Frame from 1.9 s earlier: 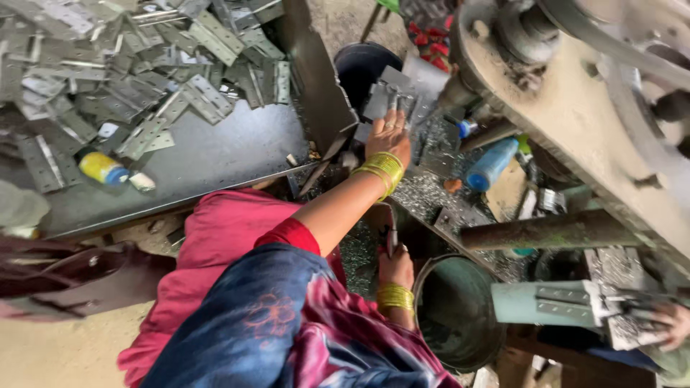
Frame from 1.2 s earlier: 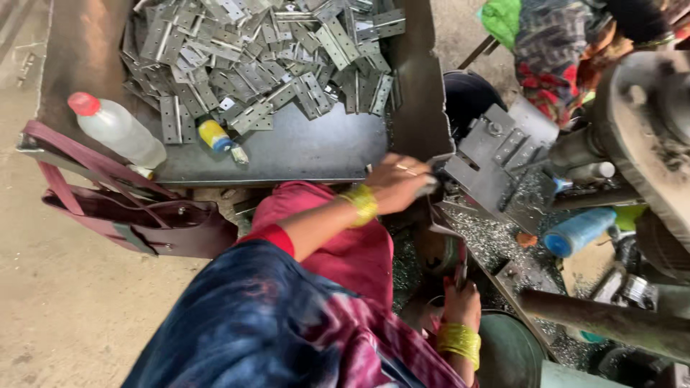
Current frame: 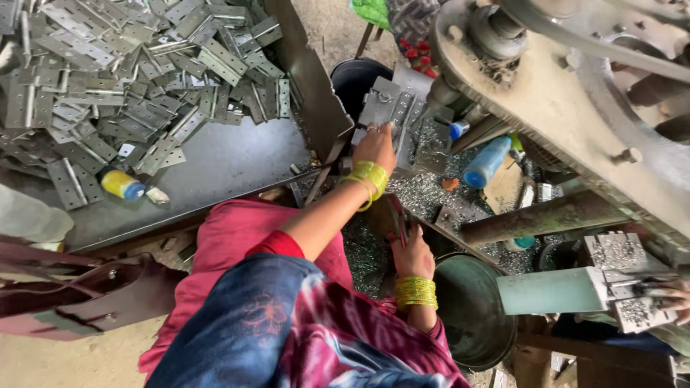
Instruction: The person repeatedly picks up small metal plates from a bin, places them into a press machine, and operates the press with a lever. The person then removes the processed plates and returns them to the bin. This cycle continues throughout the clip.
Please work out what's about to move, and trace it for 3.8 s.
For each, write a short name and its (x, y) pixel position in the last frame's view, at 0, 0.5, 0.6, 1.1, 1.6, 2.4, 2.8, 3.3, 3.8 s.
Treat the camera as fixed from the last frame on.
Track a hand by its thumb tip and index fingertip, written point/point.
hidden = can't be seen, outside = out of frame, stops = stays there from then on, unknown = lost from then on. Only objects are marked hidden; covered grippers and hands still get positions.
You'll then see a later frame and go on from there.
metal press lever with red handle: (400, 221) (403, 210) (402, 212) (397, 231) (395, 234) (393, 236) (405, 214) (410, 219) (393, 235)
steel hinge: (401, 112) (408, 108) (409, 108) (410, 106) (414, 89) (415, 80) stops
steel hinge: hidden hidden hidden (398, 133) (403, 122) (408, 109) (392, 152) (403, 141) (398, 135)
left hand: (392, 142)/(391, 128) (400, 151)/(396, 144) (403, 150)/(399, 139) (393, 161)/(388, 156) (397, 149)/(395, 147) (404, 129)/(402, 120) (390, 168)/(394, 164) (416, 159)/(405, 144) (396, 155)/(391, 153)
right hand: (392, 234)/(416, 224) (396, 226)/(418, 218) (397, 230)/(416, 222) (387, 245)/(399, 249) (391, 245)/(403, 244) (388, 249)/(400, 249) (426, 214)/(436, 211) (428, 211)/(438, 206) (387, 252)/(397, 236)

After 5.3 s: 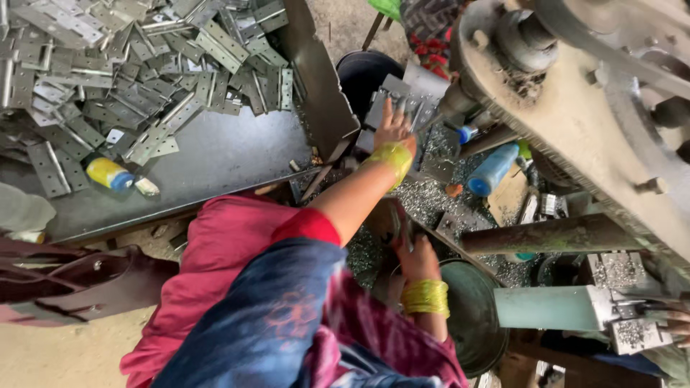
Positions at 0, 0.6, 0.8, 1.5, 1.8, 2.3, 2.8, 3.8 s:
metal press lever with red handle: (403, 224) (401, 229) (401, 225) (409, 199) (410, 201) (410, 213) (400, 223) (393, 235)
steel hinge: hidden hidden hidden (117, 105) (209, 144) (418, 116) (422, 103) (432, 85)
steel hinge: hidden hidden hidden hidden hidden hidden (406, 132) (412, 115)
left hand: (406, 147)/(407, 134) (415, 125)/(422, 100) (393, 145)/(399, 131) (150, 106)/(130, 92) (226, 142)/(212, 130) (406, 168)/(415, 146) (403, 161)/(395, 150) (404, 143)/(406, 126)
right hand: (393, 245)/(403, 244) (399, 242)/(412, 243) (388, 247)/(398, 254) (427, 216)/(435, 223) (418, 215)/(431, 219) (407, 224)/(421, 216) (394, 241)/(407, 241) (386, 250)/(399, 253)

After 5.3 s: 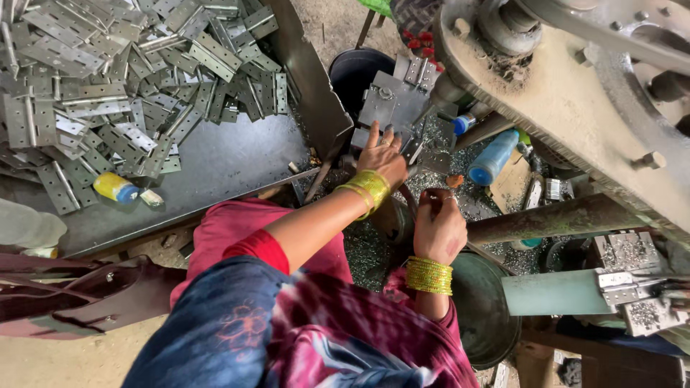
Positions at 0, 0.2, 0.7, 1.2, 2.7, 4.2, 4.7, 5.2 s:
metal press lever with red handle: (410, 200) (411, 201) (410, 199) (408, 197) (400, 226) (418, 194) (418, 194) (408, 199)
steel hinge: (406, 149) (400, 145) (402, 145) (402, 124) (406, 117) hidden hidden hidden
steel hinge: hidden hidden hidden hidden hidden hidden (137, 144) (304, 162)
left hand: (415, 169)/(392, 157) (410, 166)/(397, 153) (420, 171)/(401, 147) (413, 149)/(401, 135) (394, 146)/(401, 124) (195, 152)/(175, 135) (168, 144)/(137, 135) (298, 165)/(299, 158)
right hand: (425, 197)/(430, 195) (427, 193)/(432, 194) (425, 198)/(429, 194) (424, 198)/(429, 196) (392, 243)/(404, 246) (448, 203)/(453, 198) (444, 186)/(450, 184) (415, 208)/(423, 208)

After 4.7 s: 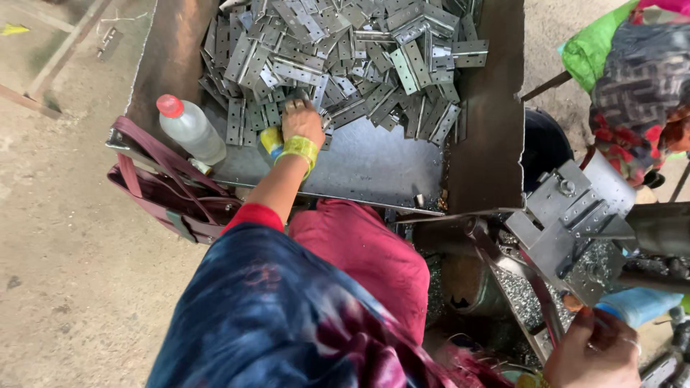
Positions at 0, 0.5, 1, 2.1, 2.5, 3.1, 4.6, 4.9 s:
metal press lever with red handle: (541, 293) (523, 298) (506, 307) (504, 302) (480, 311) (496, 304) (526, 309) (527, 320)
steel hinge: (302, 108) (434, 200) (586, 213) (588, 211) (587, 207) (600, 199) hidden hidden
steel hinge: hidden hidden hidden (553, 232) (550, 228) (562, 220) (534, 246) (560, 235)
left hand: (324, 120)/(306, 100) (427, 200)/(430, 193) (543, 270)/(547, 247) (529, 260)/(526, 250) (531, 250)/(540, 233) (539, 251)/(536, 241) (521, 257)/(541, 257) (561, 254)/(555, 247)
right hand: (586, 320)/(593, 322) (537, 321)/(544, 325) (502, 325)/(528, 318) (503, 325)/(531, 316) (473, 329)/(484, 332) (475, 324)/(481, 328) (548, 324)/(569, 323) (555, 327)/(566, 324)

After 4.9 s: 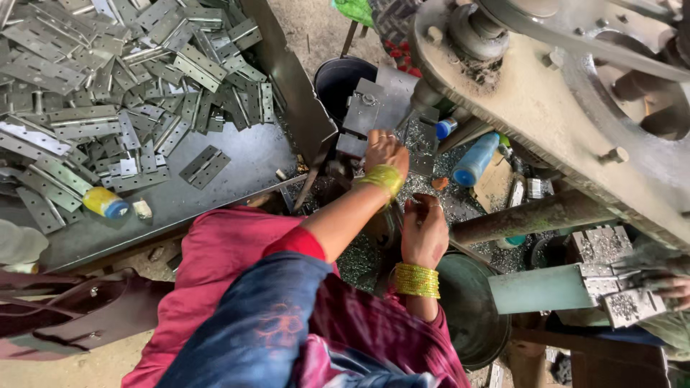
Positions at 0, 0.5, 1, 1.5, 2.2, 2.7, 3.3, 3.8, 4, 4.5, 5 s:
metal press lever with red handle: (398, 212) (393, 212) (389, 221) (384, 235) (390, 227) (401, 200) (394, 199) (399, 211) (395, 206) (388, 231) (391, 214)
steel hinge: (392, 140) (386, 135) (385, 124) (387, 117) (373, 100) hidden hidden hidden hidden hidden hidden
steel hinge: (205, 166) (205, 166) (205, 166) (205, 166) (205, 166) (221, 170) (234, 175) (392, 112) (392, 111) (395, 105) (397, 99)
left hand: (400, 153)/(396, 151) (386, 159)/(378, 154) (383, 151)/(383, 140) (388, 140)/(385, 130) (390, 129)/(389, 124) (219, 174)/(213, 171) (237, 180)/(235, 174) (391, 170)/(395, 145) (374, 174)/(372, 163) (389, 164)/(386, 153) (378, 163)/(371, 163)
right hand: (411, 204)/(418, 197) (393, 227)/(409, 221) (388, 242)/(401, 240) (381, 249)/(392, 250) (384, 251)/(391, 256) (426, 182)/(429, 181) (411, 190)/(420, 189) (393, 219)/(412, 208) (391, 219)/(408, 205) (384, 247)/(394, 248) (386, 232)/(400, 220)

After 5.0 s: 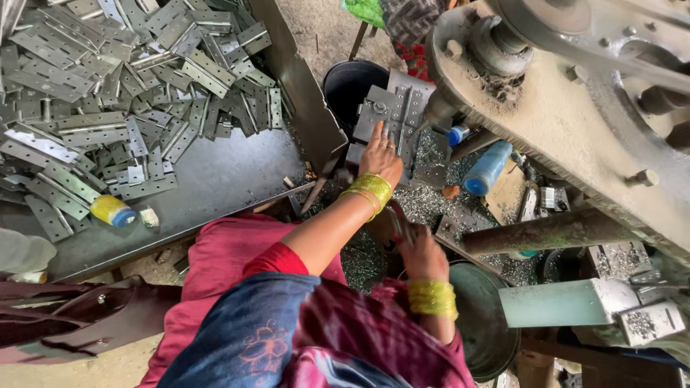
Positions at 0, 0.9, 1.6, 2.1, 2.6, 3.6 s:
metal press lever with red handle: (400, 222) (394, 239) (399, 233) (405, 226) (401, 222) (395, 239)
steel hinge: (409, 107) (413, 89) stops
steel hinge: (398, 138) (400, 119) (397, 114) (404, 143) (396, 142) (396, 130)
left hand: (388, 170)/(380, 170) (391, 157)/(396, 142) (401, 144)/(401, 132) (415, 161)/(413, 157) (397, 174)/(390, 173) (399, 158)/(397, 151)
right hand: (395, 241)/(409, 228) (394, 252)/(405, 258) (403, 246)/(416, 240) (402, 241)/(424, 224) (395, 249)/(410, 237) (390, 254)/(399, 252)

